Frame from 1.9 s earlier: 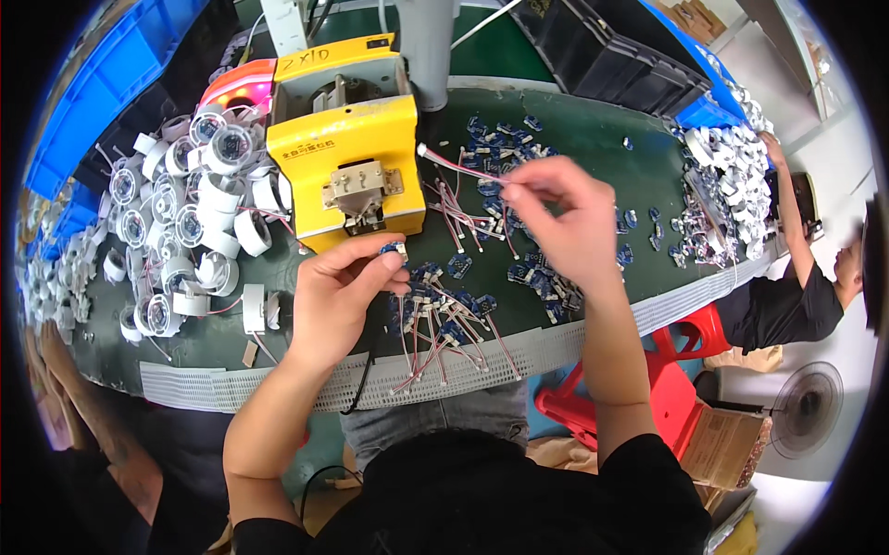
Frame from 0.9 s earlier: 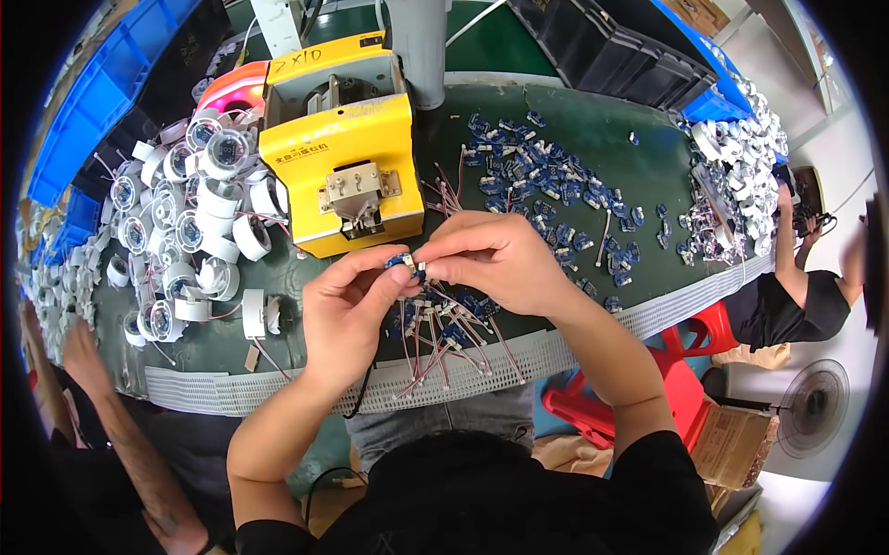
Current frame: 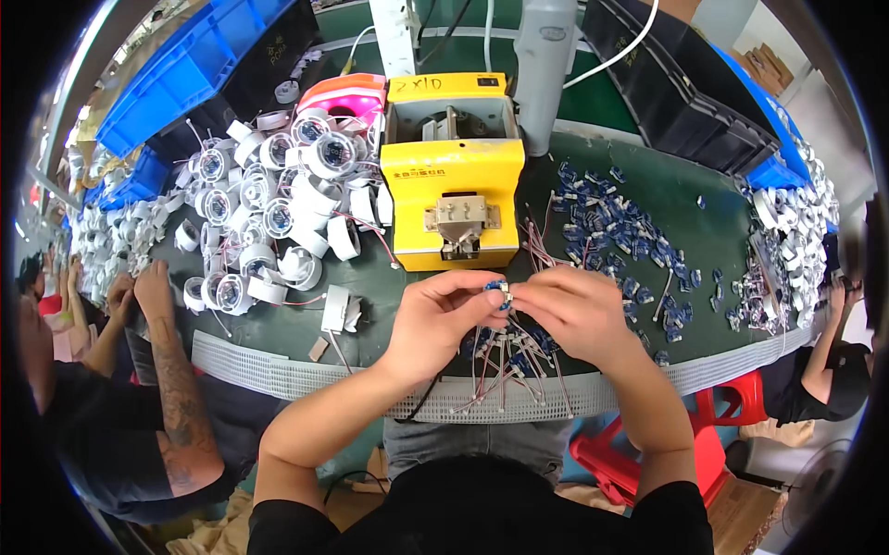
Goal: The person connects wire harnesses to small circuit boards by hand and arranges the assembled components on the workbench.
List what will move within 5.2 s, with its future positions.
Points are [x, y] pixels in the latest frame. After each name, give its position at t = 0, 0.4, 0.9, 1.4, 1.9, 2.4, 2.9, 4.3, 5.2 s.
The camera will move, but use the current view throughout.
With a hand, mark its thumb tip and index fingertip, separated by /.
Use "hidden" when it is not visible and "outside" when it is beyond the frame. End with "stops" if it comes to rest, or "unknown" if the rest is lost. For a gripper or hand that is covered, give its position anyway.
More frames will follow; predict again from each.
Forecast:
small blue circuit board: [497, 287] [483, 279] [501, 302] [512, 339] [418, 365] [464, 326] hidden hidden hidden
red and white wire harness: [520, 300] [517, 292] [522, 309] [531, 340] [468, 382] [483, 370] [481, 378] stops
red and white wire harness: hidden hidden hidden hidden hidden hidden [574, 194] [561, 258] [543, 284]
left hand: [493, 295]/[500, 277] [484, 291]/[488, 269] [500, 314]/[505, 296] [509, 349]/[516, 332] [422, 381]/[438, 362] [471, 341]/[481, 323] [524, 327]/[529, 313] [505, 270]/[507, 252] [499, 282]/[503, 262]
right hand: [520, 305]/[520, 292] [512, 291]/[512, 283] [521, 312]/[522, 306] [526, 350]/[524, 334] [568, 247]/[571, 234] [531, 195]/[538, 190] [599, 147]/[598, 151] [566, 262]/[546, 227] [525, 287]/[524, 281]

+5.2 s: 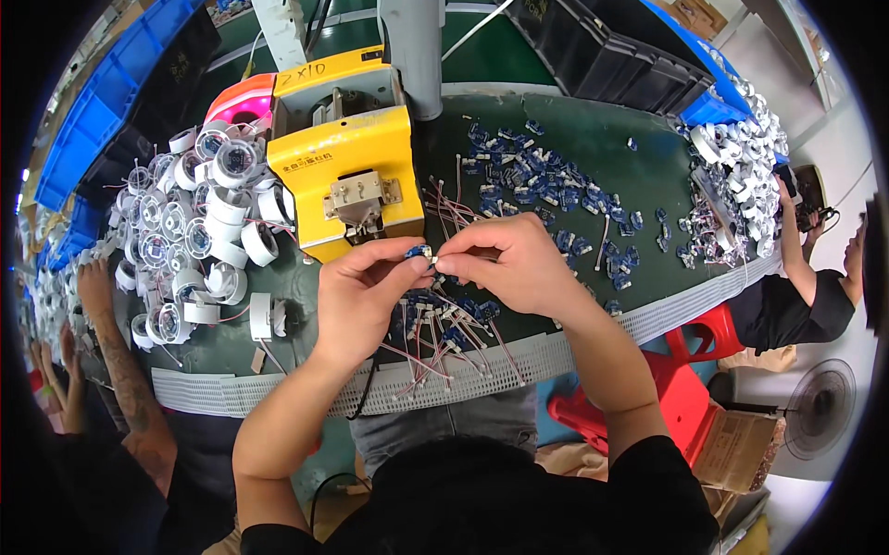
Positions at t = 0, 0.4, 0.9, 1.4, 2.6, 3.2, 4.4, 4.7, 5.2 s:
small blue circuit board: [418, 251] [427, 259] [440, 260] [446, 263] [423, 285] [406, 281] hidden hidden hidden
red and white wire harness: [465, 257] [464, 262] [475, 262] [478, 264] [434, 321] [441, 306] hidden hidden hidden
small blue circuit board: hidden hidden hidden hidden hidden hidden hidden [536, 211] [416, 260]
red and white wire harness: hidden hidden hidden hidden hidden [495, 231] [559, 172] [555, 191] [478, 258]
left hand: [418, 263]/[419, 242] [425, 271]/[426, 252] [434, 269]/[434, 252] [441, 274]/[441, 254] [416, 300]/[420, 284] [393, 291]/[399, 280] [523, 217]/[521, 202] [530, 244]/[526, 206] [415, 271]/[413, 247]
right hand: [446, 263]/[445, 257] [448, 268]/[452, 260] [452, 266]/[460, 262] [458, 271]/[469, 267] [461, 297]/[458, 274] [484, 200]/[495, 196] [562, 156]/[551, 146] [547, 183]/[539, 172] [454, 268]/[455, 259]

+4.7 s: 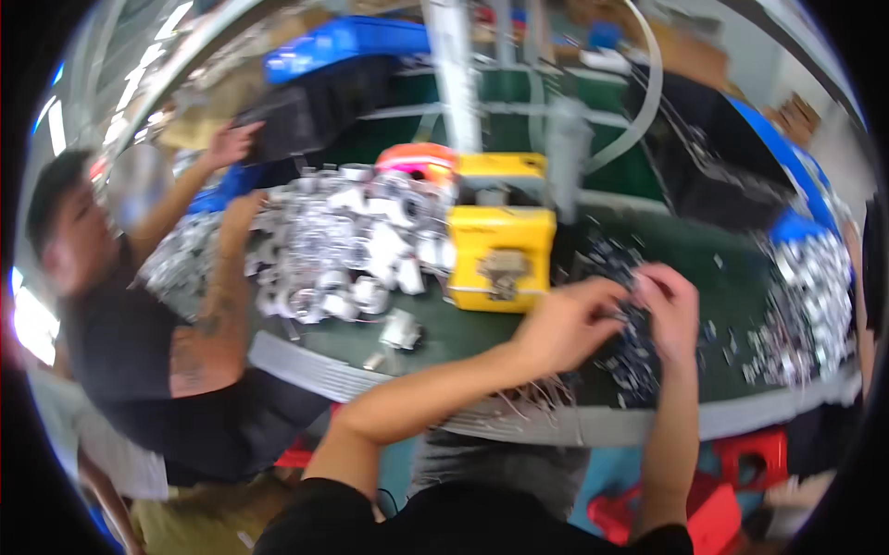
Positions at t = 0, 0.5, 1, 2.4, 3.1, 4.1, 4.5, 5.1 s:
small blue circuit board: [622, 301] [528, 319] [532, 323] [532, 338] hidden hidden hidden hidden
red and white wire harness: [640, 289] [573, 327] [569, 331] [538, 366] hidden hidden hidden hidden
small blue circuit board: hidden hidden hidden [590, 232] [535, 331] [530, 319] [523, 317] [539, 336]
red and white wire harness: hidden hidden hidden hidden [556, 289] [570, 282] [578, 273] [588, 255]
left hand: [613, 326]/[616, 296] [525, 327]/[528, 310] [527, 331]/[532, 316] [515, 340]/[521, 333] [529, 340]/[536, 324] [525, 326]/[532, 315] [520, 322]/[526, 313] [538, 341]/[547, 328]
right hand: [635, 282]/[631, 272] [554, 331]/[557, 324] [550, 334]/[555, 329] [591, 245]/[598, 234] [565, 275]/[566, 269] [581, 266]/[580, 258] [590, 257]/[594, 239] [611, 250]/[615, 238]

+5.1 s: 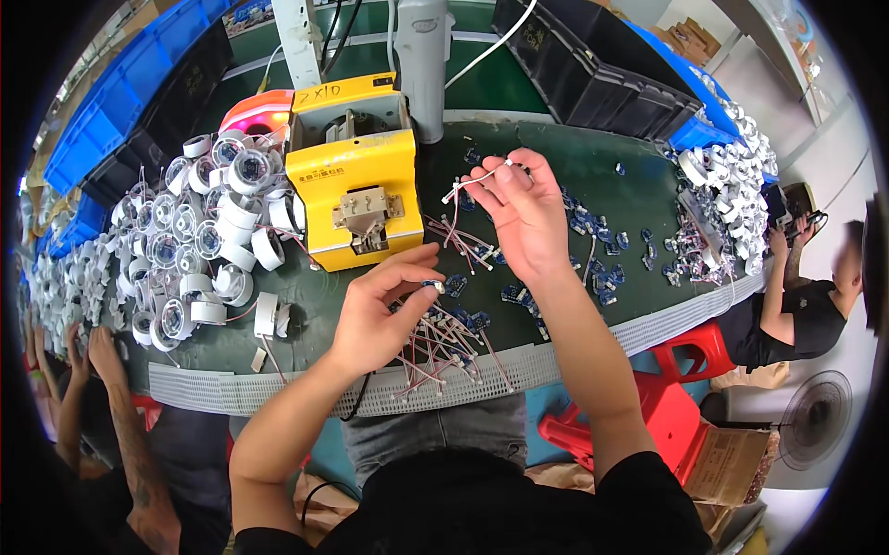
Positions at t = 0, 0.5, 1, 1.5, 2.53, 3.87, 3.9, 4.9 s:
small blue circuit board: [433, 286] [489, 289] [428, 229] [413, 244] [411, 248] [429, 309] [429, 309] hidden
red and white wire harness: [475, 180] [469, 189] [483, 198] [453, 248] [454, 253] hidden hidden hidden
red and white wire harness: hidden hidden hidden hidden hidden [465, 250] [464, 250] [492, 194]
left hand: [433, 292]/[441, 275] [480, 287]/[494, 272] [426, 238]/[429, 221] [409, 252]/[411, 238] [408, 257]/[410, 239] [423, 318]/[434, 304] [427, 316]/[439, 301] [421, 279]/[431, 269]
right hand: [502, 170]/[506, 157] [507, 174]/[513, 159] [491, 195]/[473, 182] [438, 251]/[438, 242] [434, 255]/[439, 248] [463, 233]/[468, 225] [458, 235]/[464, 227] [496, 177]/[483, 159]

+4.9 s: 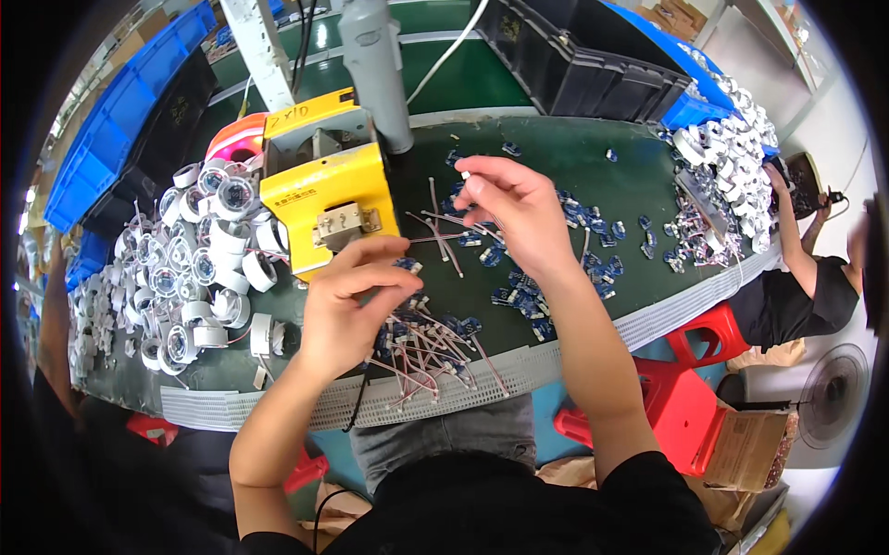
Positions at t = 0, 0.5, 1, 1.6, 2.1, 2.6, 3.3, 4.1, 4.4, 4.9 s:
small blue circuit board: [407, 265] [364, 262] [372, 270] [395, 303] [442, 293] [445, 280] [418, 315] hidden hidden hidden
red and white wire harness: [471, 198] [402, 258] [420, 278] [414, 306] [479, 276] [484, 245] hidden hidden hidden hidden
small blue circuit board: hidden hidden hidden hidden hidden hidden hidden hidden [484, 258] [392, 277]
red and white wire harness: hidden hidden hidden hidden hidden hidden hidden [504, 161] [521, 185] [425, 267]
left hand: [405, 290]/[414, 280] [366, 277]/[362, 246] [371, 285]/[363, 256] [392, 315]/[387, 299] [439, 306]/[437, 285] [437, 293]/[443, 272] [408, 326]/[415, 318] [487, 266]/[482, 247] [486, 268]/[486, 255] [394, 291]/[395, 266]
right hand: [472, 181]/[458, 163] [409, 269]/[397, 251] [396, 280]/[400, 270] [409, 308]/[409, 296] [463, 292]/[474, 278] [464, 267]/[475, 247] [433, 234]/[435, 228] [506, 151]/[495, 128] [522, 155]/[505, 143] [418, 259]/[414, 262]

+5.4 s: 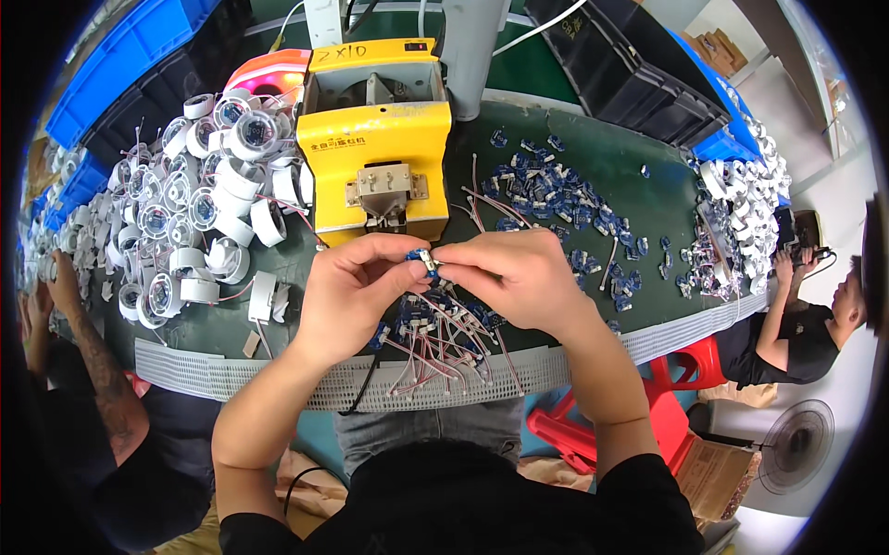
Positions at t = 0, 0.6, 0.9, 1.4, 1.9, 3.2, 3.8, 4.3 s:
small blue circuit board: [421, 257] [424, 261] [427, 267] [447, 309] [425, 330] hidden hidden hidden
red and white wire harness: [451, 275] [456, 298] [463, 307] [468, 340] [453, 356] hidden hidden hidden
small blue circuit board: hidden hidden hidden hidden hidden [504, 266] [413, 233] [416, 247]
red and white wire harness: hidden hidden hidden hidden hidden [539, 176] [469, 242] [459, 264]
left hand: [419, 268]/[426, 246] [419, 271]/[421, 252] [420, 276]/[422, 257] [434, 311]/[440, 296] [416, 333]/[436, 319] [495, 281]/[518, 256] [410, 244]/[405, 223] [413, 259]/[414, 235]
right hand: [448, 268]/[445, 254] [446, 272]/[448, 263] [447, 276]/[447, 267] [455, 303]/[456, 287] [470, 244]/[470, 231] [544, 168]/[533, 143] [458, 243]/[461, 236] [442, 258]/[447, 253]

